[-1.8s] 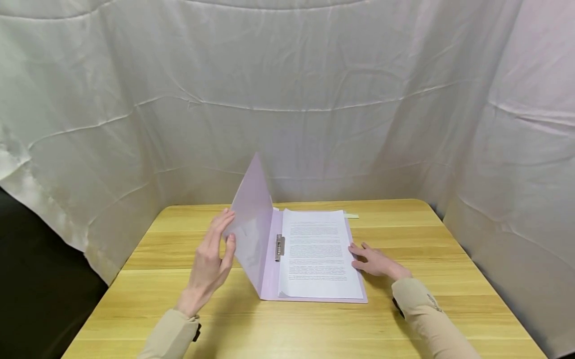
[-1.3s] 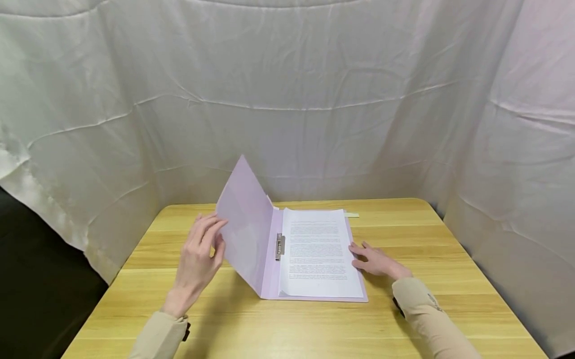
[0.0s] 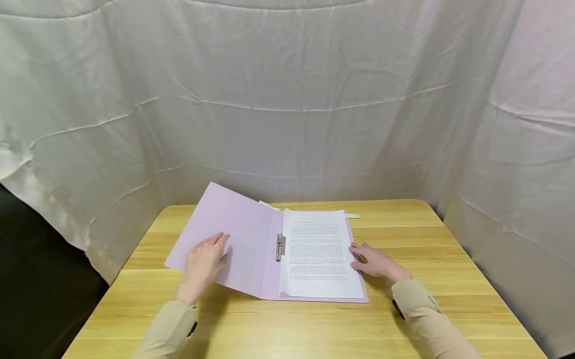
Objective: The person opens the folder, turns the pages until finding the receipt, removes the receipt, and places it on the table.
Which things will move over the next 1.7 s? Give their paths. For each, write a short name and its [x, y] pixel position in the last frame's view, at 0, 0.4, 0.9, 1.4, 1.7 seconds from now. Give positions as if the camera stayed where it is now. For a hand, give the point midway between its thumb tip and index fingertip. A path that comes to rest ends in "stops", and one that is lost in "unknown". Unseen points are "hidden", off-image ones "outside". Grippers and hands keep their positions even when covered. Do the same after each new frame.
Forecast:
left hand: [229, 245] [241, 247] [256, 248] [263, 250] [263, 253]
right hand: [352, 256] [348, 254] [344, 251] [338, 251] [338, 251]

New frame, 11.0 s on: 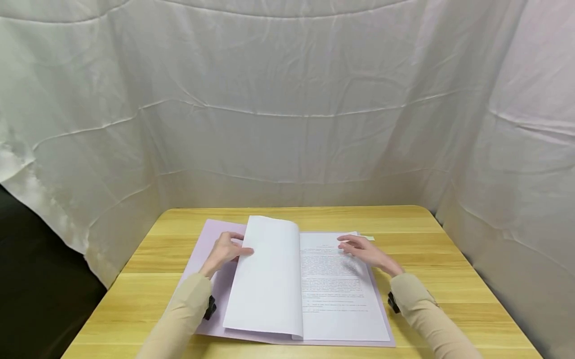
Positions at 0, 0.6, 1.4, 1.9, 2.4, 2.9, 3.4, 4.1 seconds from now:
white page with headed paragraphs: [336, 284] [336, 284] [336, 284] [336, 284] [323, 275] [320, 271] [319, 268] [303, 261]
left hand: [250, 246] [242, 253] [243, 256] [250, 259] stops
right hand: [341, 243] [345, 244] [346, 243] [347, 240] [350, 233] [353, 234] [348, 230] [346, 233]

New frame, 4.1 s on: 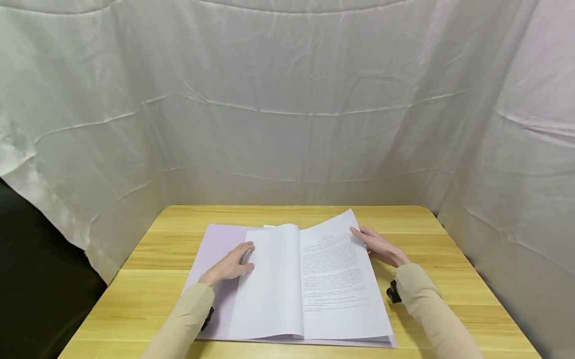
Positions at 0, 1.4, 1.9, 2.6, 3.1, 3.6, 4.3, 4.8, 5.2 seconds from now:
white page with headed paragraphs: [338, 275] [325, 270] [310, 272] [295, 265] [288, 267] [277, 271] [269, 276] [265, 279] [264, 280]
left hand: [256, 256] [276, 241] [288, 235] [287, 231] [278, 235] [265, 238] [252, 246] [247, 250] [248, 251]
right hand: [348, 233] [340, 221] [330, 222] [327, 225] [331, 232] [336, 244] [342, 248] stops

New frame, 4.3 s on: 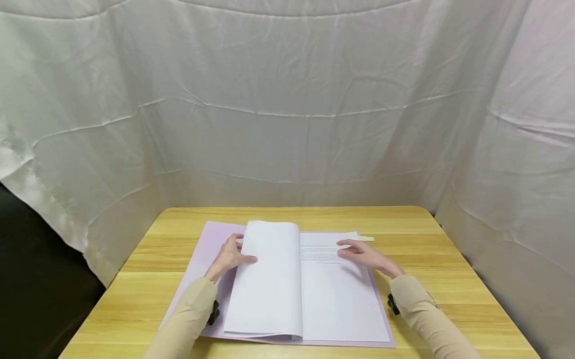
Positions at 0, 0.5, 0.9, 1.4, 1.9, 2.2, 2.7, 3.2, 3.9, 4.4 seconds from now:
white page with few lines of text: [336, 285] [336, 285] [336, 285] [336, 285] [336, 285] [336, 285] [336, 285] [329, 275] [327, 273] [324, 268]
right hand: [340, 249] [340, 250] [341, 250] [346, 245] [348, 242] [349, 239] [351, 237] [355, 233] [352, 233] [347, 236]

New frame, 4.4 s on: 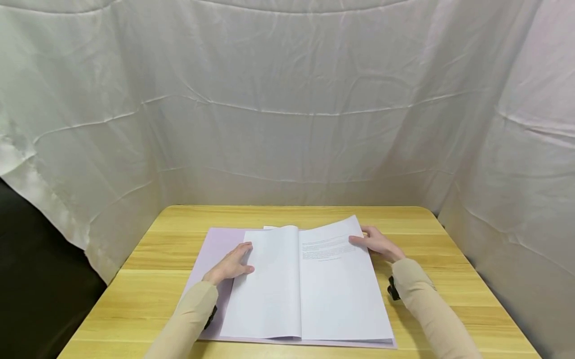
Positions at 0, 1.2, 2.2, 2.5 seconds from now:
white page with few lines of text: [338, 278] [336, 273] [326, 271] [319, 271]
left hand: [254, 257] [260, 252] [279, 243] [285, 241]
right hand: [349, 236] [354, 225] [340, 223] [335, 223]

